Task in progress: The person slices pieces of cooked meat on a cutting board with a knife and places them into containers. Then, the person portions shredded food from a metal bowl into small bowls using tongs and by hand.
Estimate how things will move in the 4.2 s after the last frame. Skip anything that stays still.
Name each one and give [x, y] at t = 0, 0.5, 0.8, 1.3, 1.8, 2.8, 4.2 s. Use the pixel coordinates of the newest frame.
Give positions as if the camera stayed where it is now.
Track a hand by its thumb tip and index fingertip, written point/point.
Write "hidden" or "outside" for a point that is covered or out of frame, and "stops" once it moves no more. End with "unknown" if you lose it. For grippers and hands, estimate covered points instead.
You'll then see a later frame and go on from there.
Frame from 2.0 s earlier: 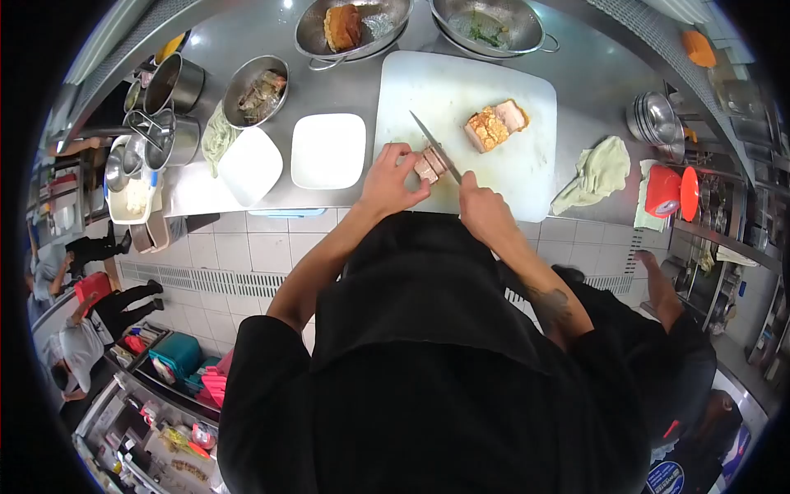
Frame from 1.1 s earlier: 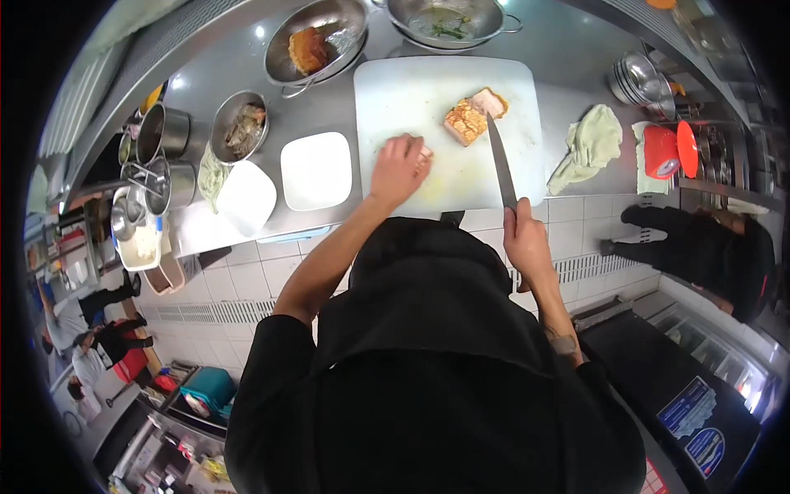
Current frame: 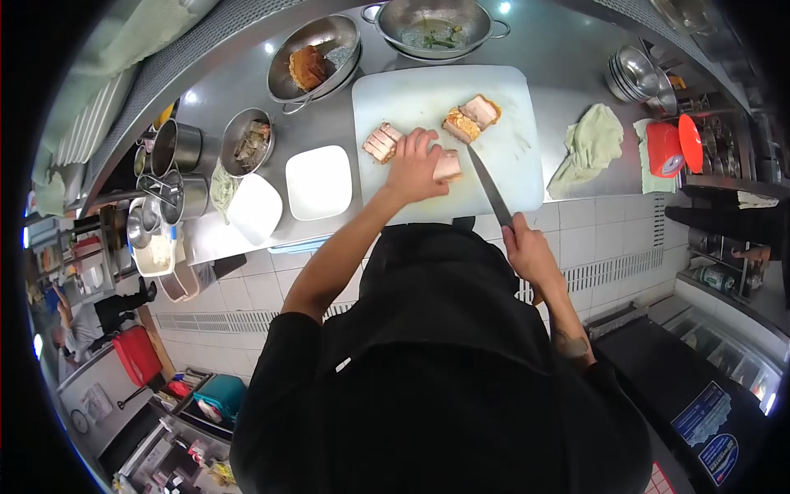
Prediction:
chef's knife with orange handle: [499, 206] [467, 199] [451, 181] [455, 173] [452, 197] [528, 148] [557, 185]
piece of roast pork belly: [443, 164] [447, 176] [447, 173] [447, 170] [446, 172] [456, 188] hidden
left hand: [442, 182]/[446, 143] [443, 192]/[441, 172] [441, 189]/[440, 170] [446, 182]/[446, 158] [433, 193]/[434, 177] [468, 198]/[468, 170] [576, 265]/[587, 253]
right hand: [507, 226]/[516, 226] [489, 222]/[493, 218] [473, 208]/[475, 203] [473, 198]/[475, 192] [475, 227]/[479, 221] [512, 167]/[523, 155] [624, 324]/[623, 322]

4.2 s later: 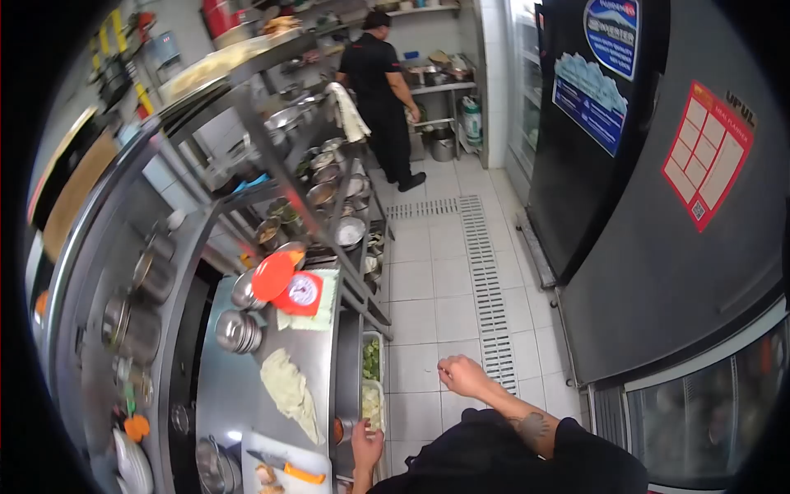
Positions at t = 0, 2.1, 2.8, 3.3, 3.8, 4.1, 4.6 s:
large steel colander: hidden [384, 109] [383, 110] [383, 111] [386, 109] [388, 106] [395, 90]
left hand: [379, 429]/[368, 417] [412, 129]/[411, 136] [450, 133]/[451, 138] [467, 135]/[469, 138] [468, 144]/[471, 148] [457, 141]/[459, 146] [459, 153]/[459, 156]
right hand: [442, 369]/[443, 367] [393, 113]/[393, 115] [394, 116]/[393, 119] [394, 110]/[395, 111] [400, 109]/[399, 110] [400, 103]/[400, 105] [412, 87]/[412, 88]

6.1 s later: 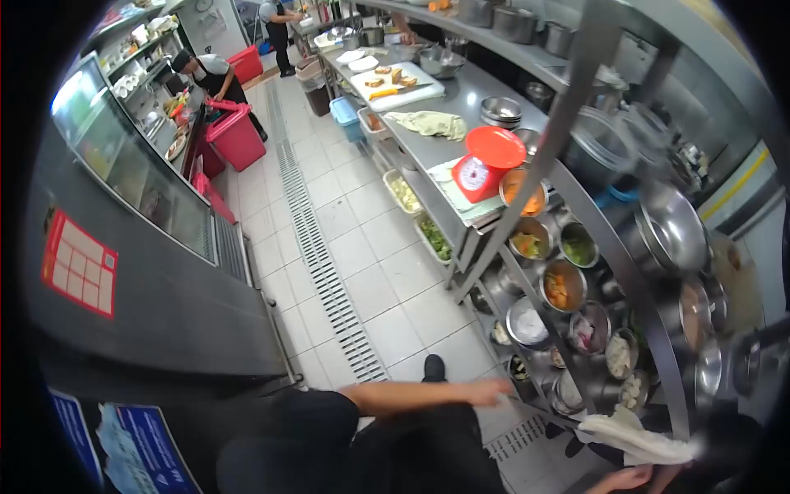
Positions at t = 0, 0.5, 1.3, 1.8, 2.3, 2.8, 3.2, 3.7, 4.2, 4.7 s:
chef's knife with orange handle: [399, 90] [399, 90] [399, 90] [400, 90] [385, 92] [372, 85] [372, 87] [378, 84] stops
piece of roast pork belly: [396, 77] [396, 77] [396, 77] [398, 77] [384, 87] stops
left hand: [497, 401]/[510, 389] [339, 180]/[332, 173] [377, 82]/[372, 71] [396, 79]/[406, 66] [375, 87]/[393, 79] [374, 85]/[384, 78] [374, 84]/[383, 78] [377, 82]/[386, 76] [372, 80]/[381, 74] [373, 84]/[381, 80]
right hand: [656, 462]/[655, 454] [447, 303]/[445, 308] [385, 87]/[389, 87] [386, 89]/[400, 88] [376, 90]/[379, 91] [364, 84]/[367, 85] [365, 85]/[369, 86] [369, 84]/[373, 84] stops

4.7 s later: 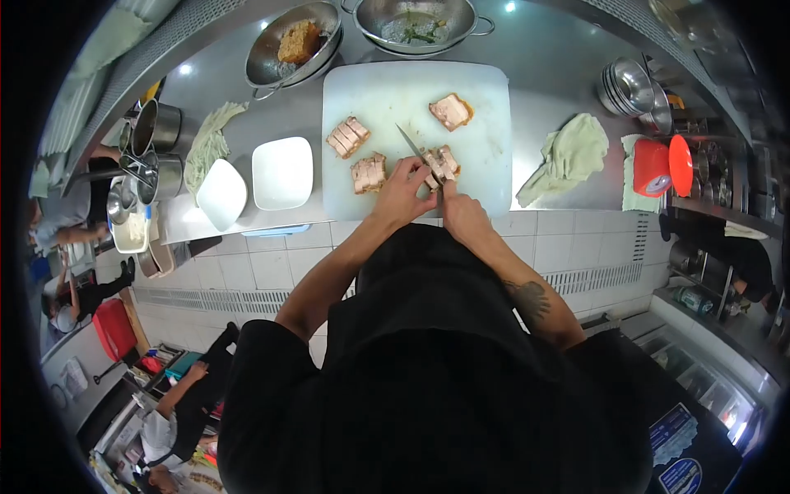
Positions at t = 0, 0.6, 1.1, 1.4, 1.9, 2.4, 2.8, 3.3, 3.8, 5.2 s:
chef's knife with orange handle: [432, 173] [507, 193] [509, 178] [532, 180] [544, 197] [542, 188] [542, 192] [530, 188] [524, 188] [498, 197]
piece of roast pork belly: [438, 167] [444, 167] [403, 140] [416, 149] [416, 149] [416, 149] [416, 149] [417, 144] [415, 131] [400, 115]
piece of roast pork belly: [451, 111] [451, 111] [451, 111] [453, 109] [481, 133] [464, 153] [462, 165] [465, 168] stops
left hand: [434, 191]/[431, 169] [457, 184]/[441, 141] [434, 149]/[421, 124] [463, 136]/[450, 94] [485, 152]/[479, 115] [457, 169]/[472, 142] [458, 181]/[454, 151] [429, 173]/[437, 128] [430, 148]/[437, 133] [466, 191]/[462, 161]
right hand: [452, 201]/[454, 194] [508, 212]/[516, 212] [520, 207]/[522, 204] [535, 211]/[536, 209] [543, 211]/[544, 210] [543, 209]/[544, 209] [539, 201]/[541, 201] [530, 209]/[535, 208] [527, 207]/[529, 206] [506, 215]/[512, 211]

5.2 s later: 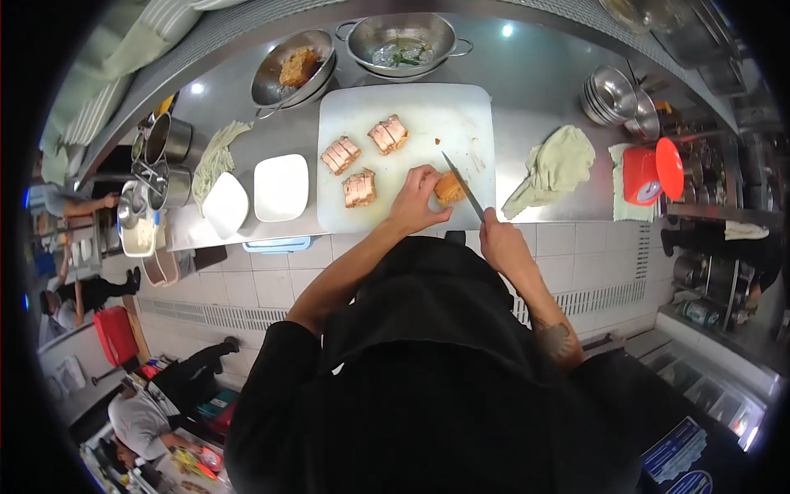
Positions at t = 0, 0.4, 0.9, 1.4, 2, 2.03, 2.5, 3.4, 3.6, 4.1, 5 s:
chef's knife with orange handle: [475, 205] [461, 202] [452, 188] [450, 172] [456, 204] [459, 205] [469, 205] [479, 168] [467, 144] stops
piece of roast pork belly: [449, 188] [451, 187] [450, 184] [451, 182] [449, 181] [450, 182] [448, 186] [424, 191] [421, 193] [416, 195] [385, 126]
left hand: [449, 203]/[443, 174] [445, 201]/[445, 182] [446, 201]/[445, 181] [454, 193]/[450, 172] [439, 201]/[436, 184] [439, 201]/[436, 184] [445, 202]/[441, 176] [437, 201]/[431, 183] [433, 207]/[424, 182] [413, 220]/[389, 189] [376, 140]/[365, 121]
right hand: [485, 224]/[492, 220] [475, 228]/[479, 218] [468, 213]/[469, 206] [470, 205]/[472, 194] [475, 231]/[475, 220] [476, 232]/[477, 221] [477, 224]/[485, 222] [480, 183]/[492, 176] [473, 164]/[481, 151] [437, 206]/[432, 180] [396, 137]/[384, 112]

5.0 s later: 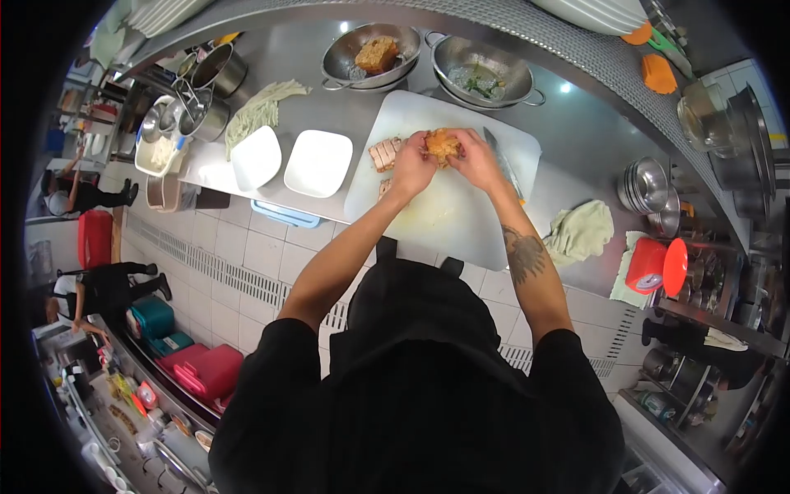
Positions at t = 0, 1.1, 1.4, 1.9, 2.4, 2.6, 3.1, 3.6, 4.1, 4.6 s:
piece of roast pork belly: [385, 153] [385, 153] [385, 153] [385, 153] [380, 133] [383, 131] [327, 146] [325, 158] [323, 162] [322, 175]
piece of roast pork belly: [386, 186] [386, 186] [395, 197] [389, 179] [386, 147] [388, 144] [320, 166] [318, 174] [317, 180] [316, 189]
piece of roast pork belly: [441, 152] [390, 178] [395, 185] [393, 171] [386, 141] [388, 138] [325, 158] [322, 167] [321, 172] [319, 183]
piece of roast pork belly: [442, 143] [391, 171] [395, 178] [392, 166] [384, 135] [386, 133] [325, 153] [323, 163] [322, 169] [320, 180]
left hand: [430, 154]/[426, 132] [378, 162]/[380, 164] [377, 174]/[381, 174] [371, 170]/[374, 162] [366, 132]/[370, 126] [366, 129]/[369, 123] [308, 134]/[317, 140] [314, 142]/[315, 152] [307, 138]/[310, 147] [250, 126]/[249, 117]
right hand: [450, 159]/[448, 131] [400, 192]/[402, 154] [400, 203]/[401, 166] [392, 196]/[394, 151] [393, 165]/[385, 118] [391, 162]/[385, 116] [319, 179]/[327, 125] [301, 187]/[334, 139] [302, 187]/[331, 138] [253, 105]/[252, 98]

